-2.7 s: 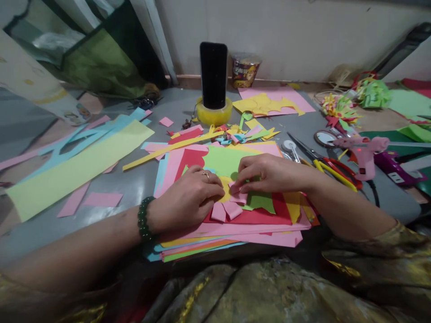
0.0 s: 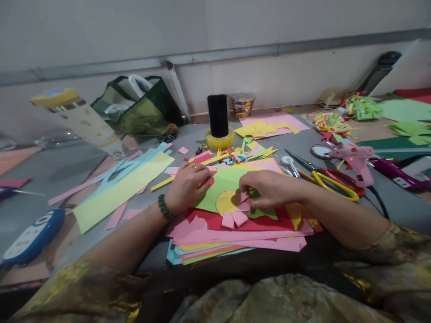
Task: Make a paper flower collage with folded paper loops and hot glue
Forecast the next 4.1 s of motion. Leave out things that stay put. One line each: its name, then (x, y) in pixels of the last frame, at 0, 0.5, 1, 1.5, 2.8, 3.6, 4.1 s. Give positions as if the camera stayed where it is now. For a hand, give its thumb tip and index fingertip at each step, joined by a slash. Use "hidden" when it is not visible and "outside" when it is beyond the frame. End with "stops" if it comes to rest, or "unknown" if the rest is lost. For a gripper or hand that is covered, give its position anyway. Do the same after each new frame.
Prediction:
pink hot glue gun: (357, 157) (357, 157) (357, 157) (357, 157) (357, 157) (354, 156) (376, 169)
yellow paper flower with pink petals: (229, 205) (231, 207) (230, 207) (224, 194) (232, 201) stops
left hand: (210, 176)/(212, 179) (224, 197)/(227, 196) (226, 198)/(227, 185) (228, 188)/(222, 185) (221, 196)/(231, 203) (223, 203)/(231, 208) (221, 207)/(229, 212)
right hand: (247, 205)/(244, 197) (247, 201)/(246, 198) (251, 201)/(246, 197) (242, 192)/(243, 187) (256, 183)/(259, 185) (340, 163)/(350, 169) (323, 203)/(313, 191)

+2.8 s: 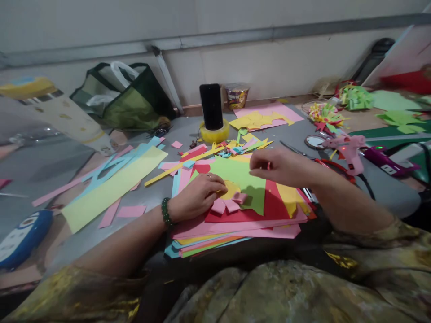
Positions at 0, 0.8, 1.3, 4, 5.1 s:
pink hot glue gun: (348, 146) (347, 145) (371, 157) (253, 168) (394, 94)
left hand: (217, 189)/(227, 196) (219, 196)/(228, 201) (217, 200)/(226, 205) (217, 203)/(223, 207) (216, 202)/(221, 207)
right hand: (252, 174)/(256, 177) (333, 153)/(343, 159) (317, 192)/(308, 181) (246, 180)/(245, 181) (353, 109)/(365, 118)

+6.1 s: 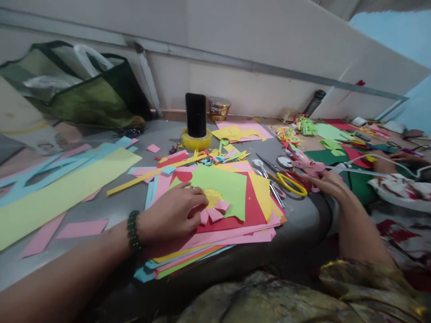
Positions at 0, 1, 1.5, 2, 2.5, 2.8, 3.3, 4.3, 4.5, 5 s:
folded pink paper loop: hidden hidden (226, 143) (231, 138) (227, 137) (243, 125) (219, 161) (223, 198) stops
left hand: (198, 211)/(205, 215) (202, 211)/(200, 217) (202, 177)/(208, 165) (225, 159)/(222, 159) (231, 159)/(231, 144) (223, 153)/(214, 152) (229, 163)/(220, 159) (198, 204)/(209, 210) stops
right hand: (297, 173)/(317, 186) (210, 159)/(215, 157) (229, 141)/(225, 140) (232, 137)/(234, 133) (232, 137)/(230, 132) (248, 128)/(244, 121) (221, 161)/(220, 158) (221, 196)/(224, 196) (222, 195)/(223, 197) (224, 196)/(218, 206)

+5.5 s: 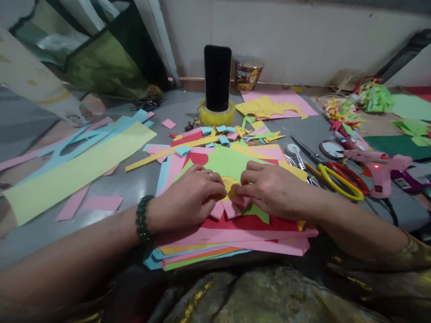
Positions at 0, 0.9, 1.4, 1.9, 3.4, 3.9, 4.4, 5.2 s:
pink hot glue gun: (379, 165) (379, 165) (379, 165) (379, 165) (378, 164) (382, 160) (310, 173) (272, 174)
left hand: (209, 196)/(223, 205) (205, 189)/(224, 196) (206, 179)/(219, 180) (210, 180)/(216, 169) (218, 195)/(224, 203) (215, 197)/(221, 205) (212, 197)/(222, 206) (210, 200)/(214, 210)
right hand: (240, 195)/(238, 200) (243, 183)/(239, 192) (249, 166)/(248, 165) (244, 189)/(238, 178) (425, 161)/(398, 188) (369, 159)/(376, 177) (294, 193)/(276, 184) (258, 194)/(249, 193)

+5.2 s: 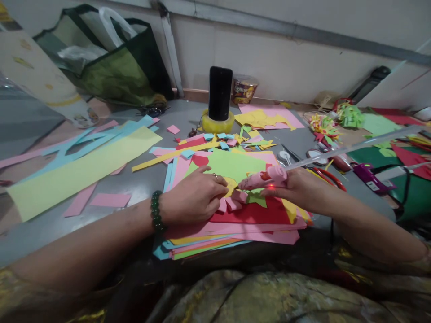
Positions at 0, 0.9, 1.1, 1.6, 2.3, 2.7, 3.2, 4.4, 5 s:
pink hot glue gun: (266, 178) (269, 177) (267, 174) (255, 170) (255, 176) (253, 179) (245, 172) (242, 171) (247, 164)
left hand: (214, 197)/(217, 207) (214, 198)/(217, 208) (214, 197)/(220, 206) (216, 196)/(220, 206) (208, 192)/(215, 196) (208, 192)/(217, 190) (208, 191)/(218, 190) (206, 191)/(219, 189) (210, 194)/(214, 202)
right hand: (256, 191)/(248, 191) (259, 190)/(252, 190) (256, 186)/(246, 184) (249, 181)/(240, 179) (248, 188)/(262, 194) (243, 192)/(256, 195) (240, 186)/(249, 184) (244, 184)/(245, 182) (239, 178)/(236, 178)

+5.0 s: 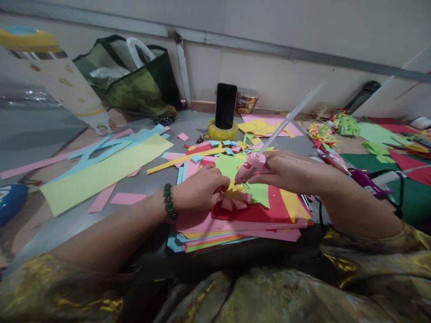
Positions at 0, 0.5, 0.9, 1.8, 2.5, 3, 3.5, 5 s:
pink hot glue gun: (251, 167) (304, 136) (336, 126) (295, 159) (412, 146) (353, 170) (357, 173) (357, 173)
left hand: (218, 193)/(222, 202) (215, 192)/(219, 199) (216, 191)/(222, 196) (241, 181)/(243, 166) (239, 170)/(215, 188) (238, 181)/(226, 186) (208, 148)/(207, 149) (226, 166)/(229, 141)
right hand: (245, 179)/(241, 179) (286, 141)/(295, 162) (330, 127)/(316, 143) (278, 170)/(295, 182) (377, 146)/(392, 166) (335, 173)/(349, 184) (364, 190)/(380, 205) (241, 155)/(237, 151)

